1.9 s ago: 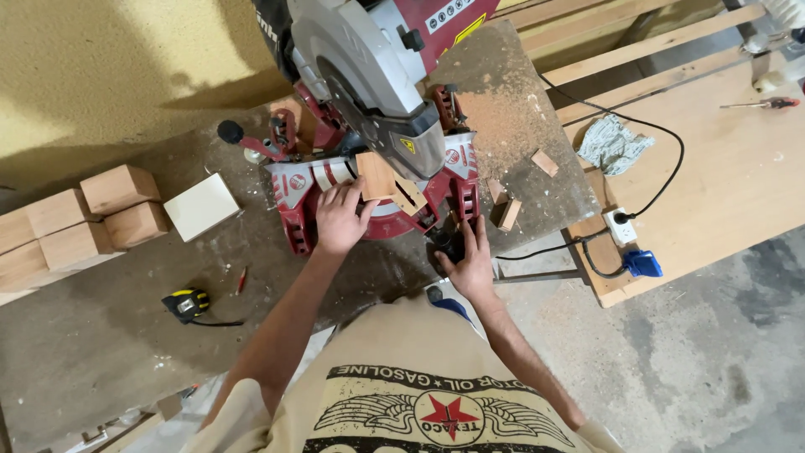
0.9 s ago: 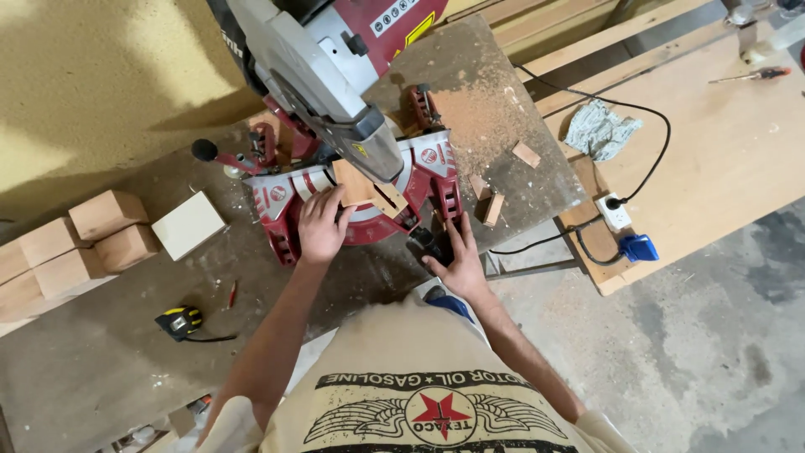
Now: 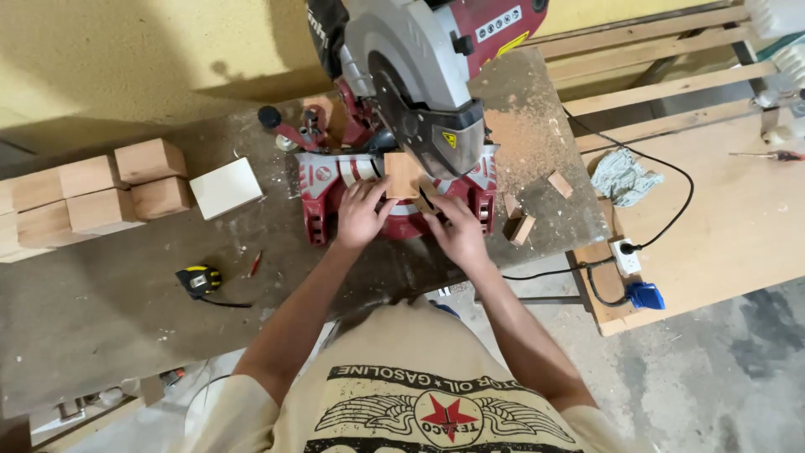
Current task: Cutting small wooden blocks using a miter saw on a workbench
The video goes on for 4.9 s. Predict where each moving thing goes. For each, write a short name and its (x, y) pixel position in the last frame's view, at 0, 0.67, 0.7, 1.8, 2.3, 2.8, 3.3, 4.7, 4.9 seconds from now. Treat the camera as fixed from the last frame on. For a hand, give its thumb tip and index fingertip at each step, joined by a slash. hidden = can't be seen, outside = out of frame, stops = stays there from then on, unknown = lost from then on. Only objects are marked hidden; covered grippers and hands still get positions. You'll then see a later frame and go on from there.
white rectangular block: (226, 187) (240, 182) (241, 182) (348, 179) stops
left hand: (397, 200)/(389, 178) (257, 207)/(233, 159) (256, 209)/(235, 162) (350, 208)/(344, 183) (353, 211)/(346, 185) (352, 209)/(343, 179) (351, 205)/(344, 178) (348, 207)/(335, 177) (347, 208)/(336, 177)
right hand: (422, 215)/(427, 198) (399, 285)/(406, 292) (398, 286)/(404, 293) (406, 277)/(409, 275) (404, 202)/(406, 176) (402, 198)/(402, 177) (403, 197)/(402, 177) (385, 204)/(392, 185) (349, 215)/(346, 200)

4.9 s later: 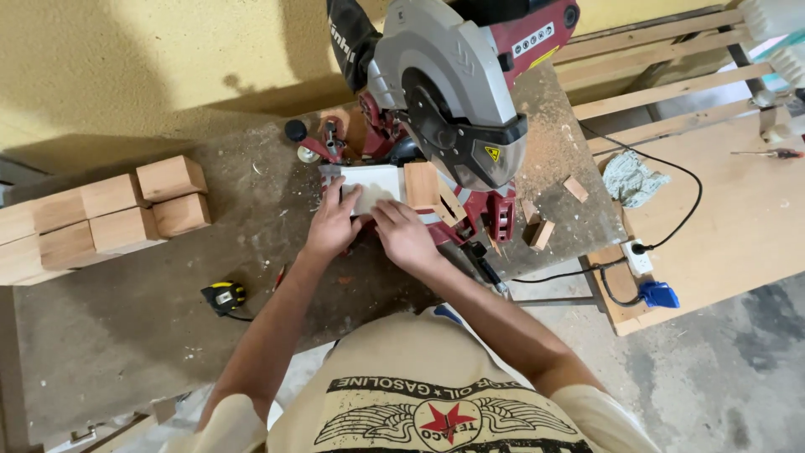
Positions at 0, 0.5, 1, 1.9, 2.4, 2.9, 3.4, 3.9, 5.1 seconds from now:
red hold-down clamp with black knob: (311, 143) (311, 143) (311, 164) (322, 174) (324, 173) (327, 175) (322, 173) (325, 173) (352, 148)
left hand: (369, 218)/(358, 187) (290, 149)/(262, 120) (310, 184)/(297, 169) (329, 136)/(321, 152) (328, 131)/(321, 150) (333, 134)/(325, 156) (334, 135)/(328, 152) (324, 135)/(325, 157) (337, 160)/(331, 162)
right hand: (374, 225)/(371, 211) (374, 207)/(368, 197) stops

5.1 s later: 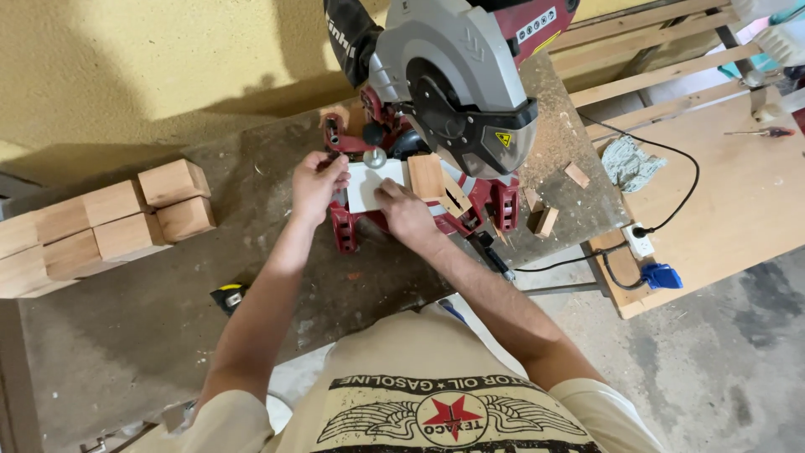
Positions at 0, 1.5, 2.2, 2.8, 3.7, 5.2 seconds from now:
red hold-down clamp with black knob: (358, 145) (356, 156) (355, 158) (354, 160) (353, 161) (360, 164)
left hand: (344, 157)/(337, 160) (342, 148)/(333, 138) (337, 163)/(322, 157) (333, 171)/(321, 167) (379, 212)/(370, 201) (378, 212)/(368, 203)
right hand: (384, 205)/(377, 197) (382, 206)/(376, 197) (382, 202)/(370, 192) (384, 202)/(369, 193) (349, 165)/(378, 162) (361, 183)/(385, 171)

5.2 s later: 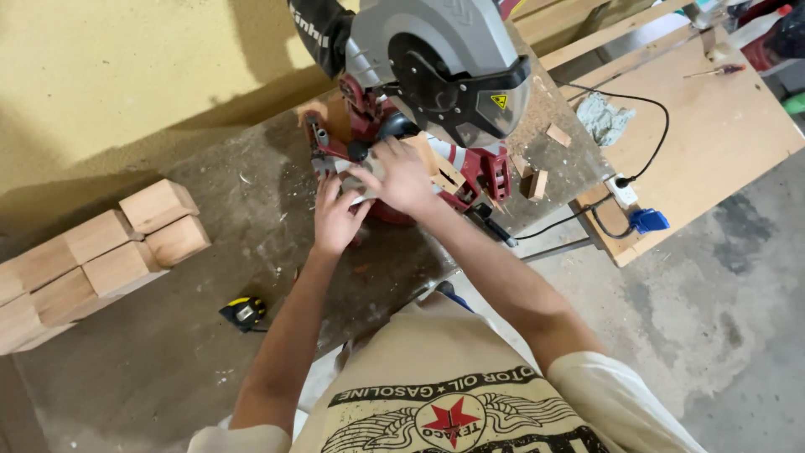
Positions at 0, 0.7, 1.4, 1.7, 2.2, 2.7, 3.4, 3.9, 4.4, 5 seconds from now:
white rectangular block: (357, 184) (374, 173) stops
small wooden block: (421, 155) (435, 153) (438, 144) (437, 145) (437, 148) (434, 147) (427, 145) (429, 139) (434, 137) (456, 136)
grey and red miter saw head: (439, 60) (439, 60) (439, 60) (439, 60) (439, 60) (439, 60) (461, 111) (459, 114) (457, 114) (456, 86)
left hand: (372, 199)/(361, 191) (425, 197)/(414, 174) (421, 179)/(418, 162) (421, 177)/(418, 162) (420, 179)/(418, 168) stops
right hand: (352, 171)/(374, 155) (429, 181)/(428, 156) (434, 173)/(434, 154) (432, 176)/(434, 152) unknown

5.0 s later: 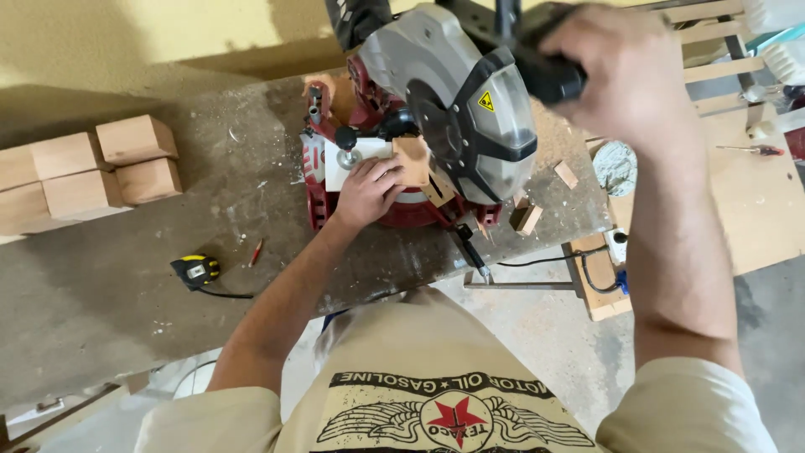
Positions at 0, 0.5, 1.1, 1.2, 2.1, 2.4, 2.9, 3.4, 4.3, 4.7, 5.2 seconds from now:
small wooden block: (411, 161) (424, 172) (393, 188) stops
grey and red miter saw head: (455, 101) (452, 85) (447, 64) stops
left hand: (405, 182)/(402, 175) (400, 189)/(397, 175) (346, 190)/(332, 164) (345, 190)/(332, 165) (348, 191)/(332, 164) (349, 191)/(333, 165) (348, 191)/(333, 164) (348, 192)/(333, 165) (348, 193)/(333, 167) (348, 194)/(333, 166) (371, 200)/(362, 185)

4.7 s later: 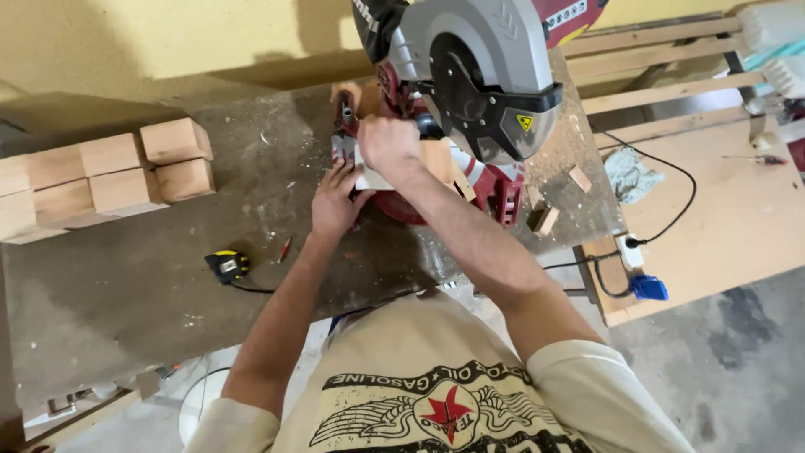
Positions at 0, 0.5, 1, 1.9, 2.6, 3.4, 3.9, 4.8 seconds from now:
small wooden block: (436, 161) (436, 161) (461, 156) (442, 139) (446, 146) (428, 99) (414, 78) (435, 97)
grey and red miter saw head: (479, 65) (479, 65) (472, 71) (480, 128) (482, 121) (488, 125) (495, 152) (482, 131)
left hand: (375, 192)/(362, 165) (401, 195)/(393, 180) (437, 184)/(435, 172) (437, 178)/(432, 175) (436, 182)/(432, 174) (437, 179)/(436, 167) (427, 172)/(431, 167) (432, 181)/(431, 172)
right hand: (365, 133)/(372, 138) (567, 36)/(555, 16) (592, 42)/(589, 4) (577, 169)/(578, 147) (575, 164)/(569, 118) (571, 147)/(566, 128) (576, 165)/(574, 148) (579, 154)/(560, 128)

